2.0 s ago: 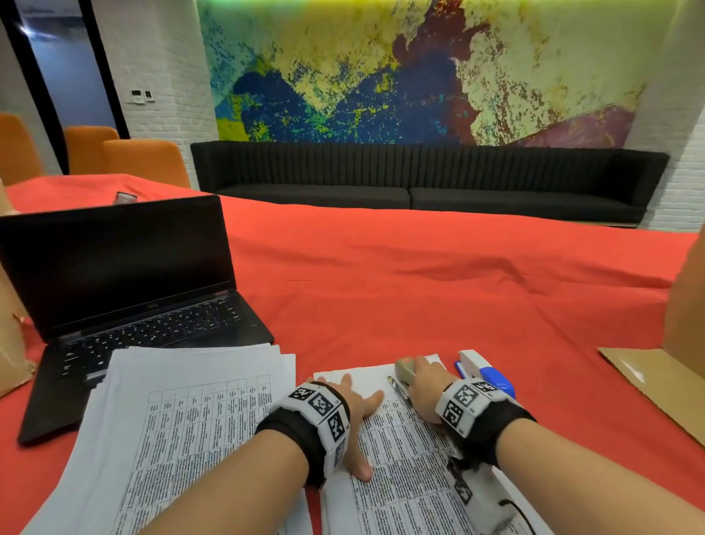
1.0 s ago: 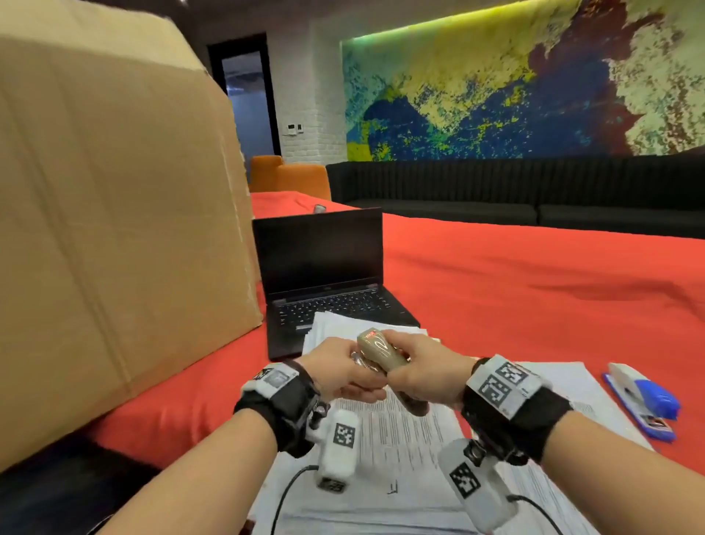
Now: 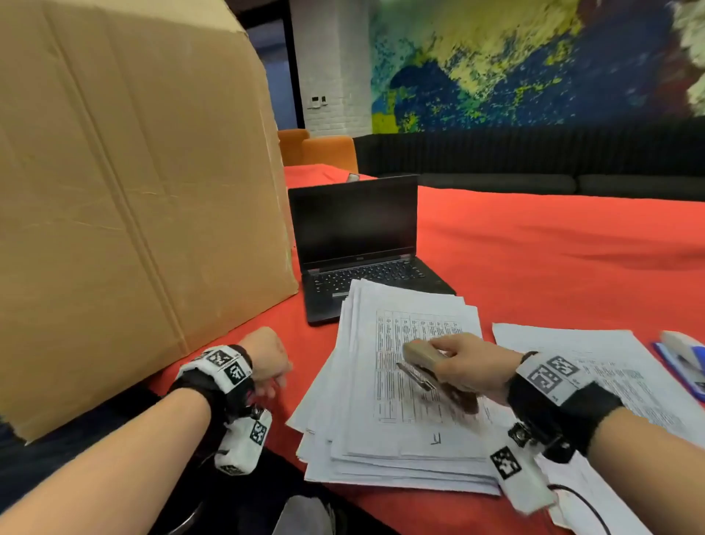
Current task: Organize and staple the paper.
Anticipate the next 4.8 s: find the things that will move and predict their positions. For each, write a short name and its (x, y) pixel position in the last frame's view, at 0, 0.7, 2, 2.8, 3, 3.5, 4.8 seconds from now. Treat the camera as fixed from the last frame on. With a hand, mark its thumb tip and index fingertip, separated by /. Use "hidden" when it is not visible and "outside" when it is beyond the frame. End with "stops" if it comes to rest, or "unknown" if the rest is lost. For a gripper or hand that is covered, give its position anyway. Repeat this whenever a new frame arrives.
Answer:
beige staple remover: (434, 370) (652, 351) (703, 353) stops
blue and white stapler: (684, 361) (684, 361) outside outside outside outside outside
thin set of printed sheets marked IT: (606, 408) (590, 410) (615, 413) (704, 287) outside outside (704, 297)
left hand: (288, 369)/(284, 380) (536, 351)/(504, 324) (532, 348)/(519, 346) (628, 209)/(598, 199) (633, 213)/(598, 201) (669, 218)/(620, 189) (600, 231)/(598, 219)
right hand: (432, 374)/(426, 372) (657, 338)/(653, 350) outside outside outside outside outside

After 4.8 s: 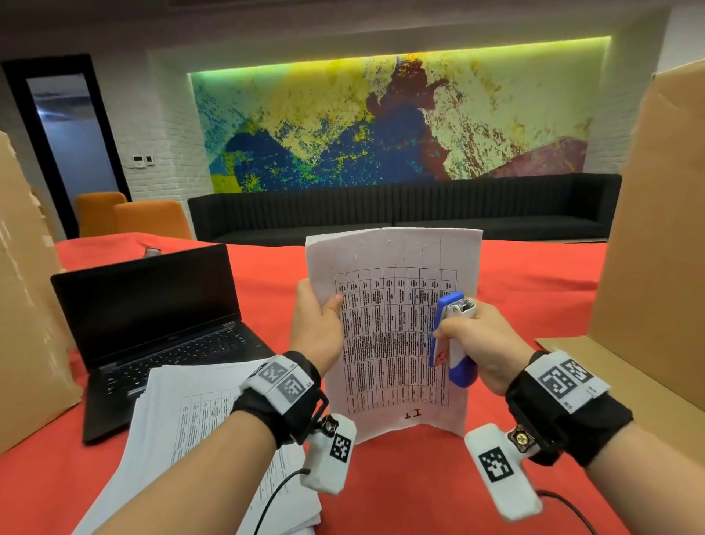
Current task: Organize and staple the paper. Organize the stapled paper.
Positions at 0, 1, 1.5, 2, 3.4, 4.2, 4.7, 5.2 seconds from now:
blue and white stapler: (453, 338) (380, 212) (404, 226) (464, 388) (456, 395) stops
thin set of printed sheets marked IT: (393, 333) (401, 341) (378, 359) (313, 420) (284, 450) (376, 332) (353, 321) (324, 287)
thick stack of printed papers: (204, 447) (204, 447) (204, 447) (204, 447) (269, 433) (363, 312) (341, 303) (313, 288)
left hand: (334, 291)/(330, 283) (356, 300)/(357, 288) (328, 302)/(325, 299) (255, 371)/(252, 368) (236, 414)/(236, 403) (323, 269)/(287, 252) (300, 255)/(289, 238) (231, 278)/(234, 283)
right hand: (438, 335)/(436, 322) (362, 158)/(369, 186) (392, 174)/(406, 201) (449, 395)/(469, 390) (341, 427)/(352, 438) (413, 270)/(434, 241) (410, 329)/(451, 297) (376, 336)/(367, 326)

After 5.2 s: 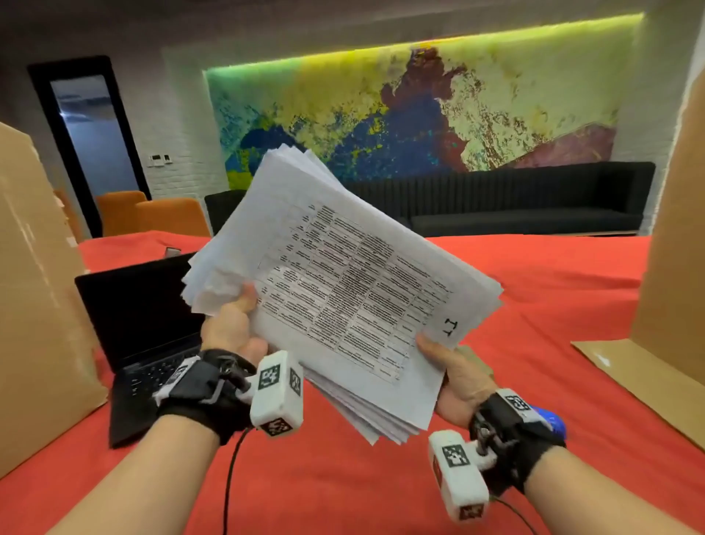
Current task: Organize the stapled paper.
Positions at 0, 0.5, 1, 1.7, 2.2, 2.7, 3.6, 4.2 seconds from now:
thin set of printed sheets marked IT: (350, 290) (395, 271) (384, 380) (382, 391) (380, 392) (384, 369) (396, 350) (395, 342)
thick stack of printed papers: (342, 292) (393, 260) (375, 367) (370, 392) (361, 393) (356, 369) (392, 348) (394, 339)
left hand: (254, 281)/(256, 285) (293, 322)/(283, 293) (298, 356)/(275, 329) (291, 359)/(291, 312) (280, 348)/(278, 326) (279, 385)/(239, 343) (363, 244)/(336, 192) (356, 369)/(340, 348)
right hand: (409, 343)/(397, 331) (471, 290)/(485, 270) (446, 350)/(467, 307) (467, 346)/(445, 299) (383, 354)/(378, 307) (377, 320)/(379, 311) (420, 248)/(437, 180) (432, 382)/(446, 350)

